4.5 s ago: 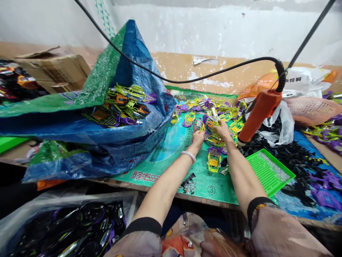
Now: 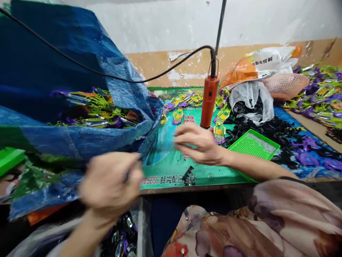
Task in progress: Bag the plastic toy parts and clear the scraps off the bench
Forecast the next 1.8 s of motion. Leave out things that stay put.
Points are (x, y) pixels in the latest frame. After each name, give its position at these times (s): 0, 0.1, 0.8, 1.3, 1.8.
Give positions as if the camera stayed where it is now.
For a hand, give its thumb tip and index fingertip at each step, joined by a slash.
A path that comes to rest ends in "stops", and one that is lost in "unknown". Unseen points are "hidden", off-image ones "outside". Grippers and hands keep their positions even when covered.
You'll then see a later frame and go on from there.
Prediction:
green perforated plastic tray: (254, 149) (254, 149) (248, 157) (244, 156) (244, 156)
lime, orange and purple toy car shell: (219, 133) (219, 133) (204, 148) (194, 146) (188, 141)
left hand: (147, 164)/(154, 152) (168, 165)/(175, 157) (207, 142)/(205, 146) (192, 140)/(195, 142) (186, 138)/(187, 137)
right hand: (173, 141)/(171, 140) (201, 132)/(200, 132) (229, 114)/(229, 116) (229, 117)/(229, 116) (227, 115)/(226, 115)

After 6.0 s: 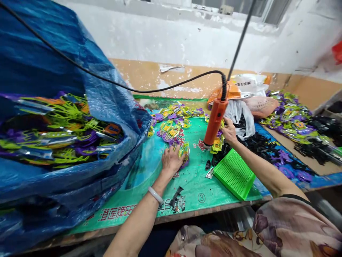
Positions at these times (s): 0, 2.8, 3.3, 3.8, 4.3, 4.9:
stack of lime and purple toy car shells: (217, 145) (216, 145) (215, 147) (212, 136) (209, 127) (197, 142)
left hand: (184, 154)/(181, 147) (163, 161)/(162, 160) (170, 135)/(165, 132) (173, 138)/(169, 132) (173, 138)/(171, 136) (174, 137)/(171, 136)
right hand: (221, 125)/(223, 117) (215, 142)/(217, 143) (218, 133)/(217, 132) unknown

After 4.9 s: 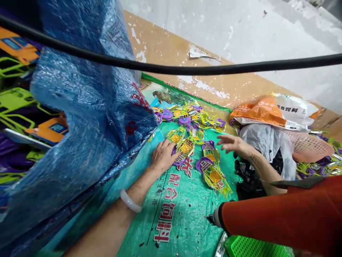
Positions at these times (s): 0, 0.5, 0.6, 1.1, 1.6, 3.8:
stack of lime and purple toy car shells: (213, 176) (213, 176) (213, 176) (213, 176) (213, 176) (290, 225)
purple and lime toy car shell: hidden (234, 122) (233, 122) (235, 121) (218, 119) hidden
left hand: (179, 152)/(175, 147) (178, 154)/(175, 148) (178, 153)/(175, 148) (178, 153)/(174, 147) (178, 153)/(175, 148) (199, 164)/(185, 144)
right hand: (220, 147)/(215, 139) (226, 125)/(228, 124) (227, 125)/(229, 125) (237, 126)/(237, 120) (209, 132)/(208, 124) (316, 238)/(315, 233)

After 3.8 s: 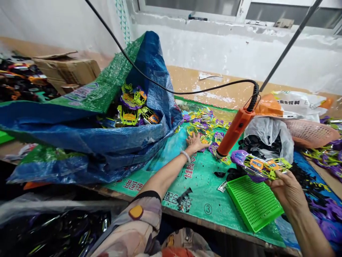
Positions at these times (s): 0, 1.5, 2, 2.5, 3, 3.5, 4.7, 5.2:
large blue and green woven sack: (110, 128) (110, 128) (110, 128) (110, 128) (110, 128) (110, 128) (103, 115) (97, 115)
stack of lime and purple toy car shells: (260, 166) (260, 185) (251, 178) (248, 180) (226, 174) (212, 171) (114, 100) (114, 85)
small bunch of lime and purple toy car shells: (200, 136) hidden hidden (193, 138) (195, 140) (181, 146) (102, 107) (102, 110)
right hand: (274, 170)/(279, 171) (274, 194)/(281, 185) (269, 188)/(274, 181) (266, 188)/(266, 185) (242, 185)/(244, 181) (227, 182)/(228, 181) (122, 98)/(115, 92) (111, 90)/(110, 91)

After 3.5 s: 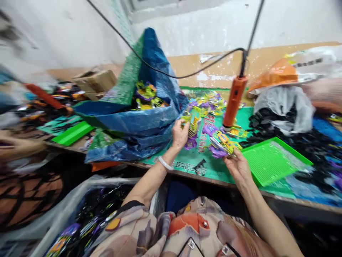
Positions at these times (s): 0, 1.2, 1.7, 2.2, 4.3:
large blue and green woven sack: (136, 114) (129, 114) (125, 115) (122, 116) (122, 116)
stack of lime and purple toy car shells: (221, 141) (136, 94) (134, 84) (152, 91) hidden
small bunch of lime and purple toy car shells: (192, 126) (129, 105) (131, 104) (134, 103) hidden
left hand: (191, 124)/(190, 123) (129, 95)/(113, 90) unknown
right hand: (236, 149)/(237, 149) (142, 93)/(136, 89) (133, 89)/(133, 89) (204, 87)/(201, 87) (215, 97)/(215, 95)

